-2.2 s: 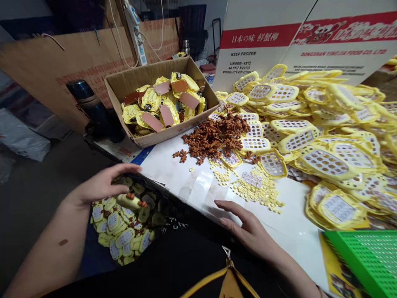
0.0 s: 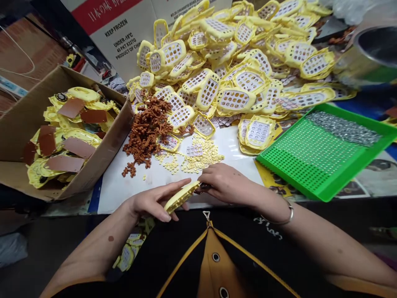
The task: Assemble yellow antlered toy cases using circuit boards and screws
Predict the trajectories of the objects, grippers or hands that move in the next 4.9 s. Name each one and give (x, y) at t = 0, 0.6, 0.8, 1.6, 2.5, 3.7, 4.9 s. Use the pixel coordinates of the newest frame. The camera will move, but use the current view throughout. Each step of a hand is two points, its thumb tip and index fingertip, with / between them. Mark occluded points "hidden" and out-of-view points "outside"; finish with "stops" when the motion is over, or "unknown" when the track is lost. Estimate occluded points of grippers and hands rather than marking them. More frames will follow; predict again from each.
yellow back shell: (182, 196) (193, 190) (182, 183) (189, 188) (182, 183) (185, 183) (187, 192)
green and brown circuit board: (201, 187) (212, 181) (210, 192) hidden hidden hidden (205, 164)
left hand: (166, 222)/(190, 182) (200, 201)/(205, 170) (183, 197)/(191, 162) (191, 197)/(202, 177) (175, 182)/(190, 170) (187, 175)/(187, 167) (194, 181)/(193, 176)
right hand: (204, 187)/(204, 188) (211, 179)/(210, 176) (203, 180)/(206, 183) (193, 184)/(200, 168) (200, 173)/(197, 169) (195, 183)/(193, 156) (197, 168)/(201, 153)

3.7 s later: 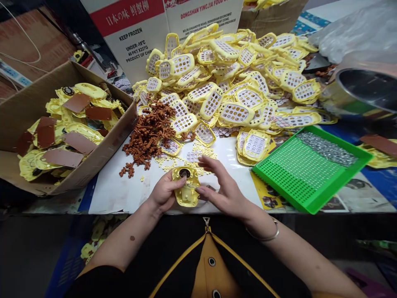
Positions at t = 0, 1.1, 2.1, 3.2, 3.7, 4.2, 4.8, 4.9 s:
yellow back shell: (186, 186) (187, 195) (185, 194) (187, 198) (183, 194) stops
green and brown circuit board: hidden (207, 169) (200, 168) (195, 181) (189, 191) (185, 191) stops
left hand: (190, 179)/(188, 171) (195, 185)/(193, 181) (193, 180)/(192, 182) (191, 186)/(191, 179) (187, 182)/(190, 177) (186, 183)/(187, 175) (180, 186)/(184, 177) (175, 189)/(183, 178)
right hand: (197, 187)/(196, 161) (199, 173)/(203, 158) (198, 165)/(211, 176) (199, 183)/(189, 180) (195, 201)/(186, 196) stops

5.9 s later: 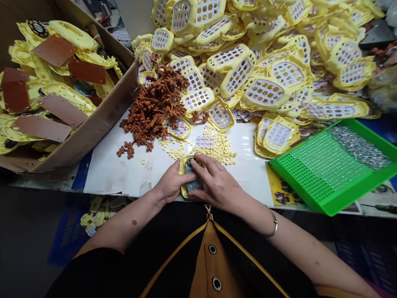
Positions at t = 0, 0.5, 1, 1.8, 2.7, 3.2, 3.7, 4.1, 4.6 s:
yellow back shell: (192, 177) (191, 176) (191, 175) (192, 174) (192, 175) (192, 175) (268, 189) (276, 187) (275, 186)
green and brown circuit board: (194, 178) (193, 177) (192, 175) (193, 175) (192, 176) (192, 176) (269, 190) (276, 189) (275, 188)
left hand: (199, 175)/(194, 160) (200, 175)/(196, 162) (200, 174)/(196, 162) (200, 172)/(197, 160) (201, 173)/(197, 161) (201, 174)/(197, 162) (287, 197)/(275, 180) (295, 192)/(278, 177) (294, 190)/(277, 176)
right hand: (190, 192)/(189, 160) (187, 191)/(189, 161) (197, 177)/(192, 159) (196, 176)/(192, 158) (195, 176)/(192, 159) (204, 181)/(206, 153) unknown

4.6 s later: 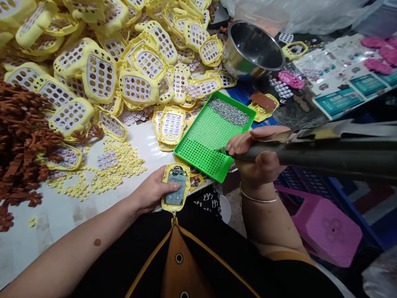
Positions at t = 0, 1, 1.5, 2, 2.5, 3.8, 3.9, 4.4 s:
yellow back shell: (176, 187) (175, 189) (173, 190) (174, 190) (173, 191) (169, 181) (163, 177) (161, 177)
green and brown circuit board: (176, 189) (175, 191) (174, 192) (174, 192) (173, 193) (169, 182) (164, 178) (163, 177)
electric screwdriver: (316, 152) (244, 204) (221, 199) (223, 211) (231, 212) (308, 141) (306, 141) (263, 241)
left hand: (184, 186)/(180, 173) (185, 188)/(182, 174) (185, 189)/(182, 176) (185, 188)/(184, 176) (185, 189)/(185, 177) (178, 177)/(173, 165) (173, 173)/(167, 161) (170, 174)/(166, 162)
right hand: (262, 153)/(253, 137) (239, 223)/(213, 179) (201, 201)/(187, 172) (177, 205)/(171, 181) (180, 209)/(174, 180) (236, 142)/(235, 131) (242, 144)/(240, 133) (229, 247)/(208, 211)

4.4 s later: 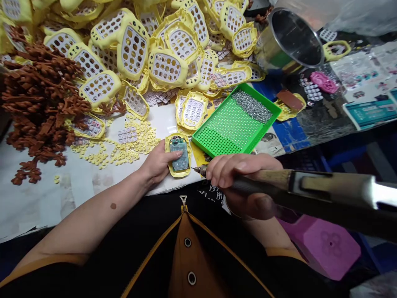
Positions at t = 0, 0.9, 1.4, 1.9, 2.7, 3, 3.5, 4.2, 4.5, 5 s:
yellow back shell: (178, 156) (178, 155) (178, 157) (122, 181) (108, 188) (113, 187) (112, 189) (114, 192) (115, 190) (105, 188)
green and brown circuit board: (179, 156) (179, 156) (179, 158) (123, 183) (108, 190) (114, 189) (112, 191) (114, 193) (116, 192) (105, 190)
electric screwdriver: (307, 192) (283, 193) (279, 206) (208, 153) stops
brown plastic antler: hidden hidden hidden hidden (105, 146) (111, 156) (116, 161) (110, 159) (107, 158) (103, 157)
brown plastic antler: hidden hidden hidden hidden hidden hidden hidden (113, 162) (122, 161) (122, 161)
left hand: (188, 154)/(184, 143) (187, 155)/(184, 144) (187, 157)/(185, 147) (123, 179)/(130, 162) (109, 186)/(120, 171) (118, 186)/(125, 172) (115, 188)/(125, 175) (120, 191)/(127, 181) (123, 189)/(126, 181) (107, 186)/(117, 171)
right hand: (258, 207)/(242, 174) (218, 195)/(213, 177) (281, 224)/(265, 173) (174, 171)/(163, 159) (107, 157)/(121, 153) (115, 166)/(127, 162) (119, 172)/(132, 166) (106, 172)/(121, 167) (116, 168)/(124, 163) (135, 145)/(141, 139)

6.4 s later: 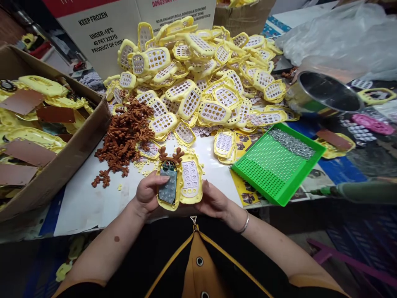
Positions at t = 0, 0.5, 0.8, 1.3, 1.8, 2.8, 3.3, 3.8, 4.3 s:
yellow back shell: (168, 185) (168, 192) (163, 183) (167, 176) (182, 171) (180, 181) (187, 187) (185, 184) (188, 180)
green and brown circuit board: (168, 186) (166, 194) (163, 183) (169, 175) hidden hidden hidden hidden hidden
brown plastic antler: (163, 155) (163, 157) (155, 151) (165, 146) (184, 149) (166, 166) (177, 164) (176, 168) hidden
brown plastic antler: (178, 156) (183, 164) (173, 152) (171, 148) (188, 154) (182, 166) (197, 164) (195, 170) (197, 172)
yellow front shell with keypad: (190, 179) (193, 175) (195, 171) (184, 173) (188, 175) (184, 189) (190, 193) (188, 190) (191, 183)
left hand: (171, 180)/(179, 172) (164, 190)/(180, 170) (159, 179)/(174, 160) (167, 161)/(165, 147) (187, 170)/(183, 151) (184, 173)/(183, 165) (191, 180)/(190, 167) (191, 183)/(189, 165) (188, 188)/(191, 177)
right hand: (202, 183)/(178, 177) (203, 190)/(183, 177) (202, 186)/(186, 175) (181, 190)/(175, 175) (174, 197)/(177, 176) (184, 183)/(183, 183) (196, 176)/(194, 187) (195, 180)/(190, 182) (189, 186)/(196, 163)

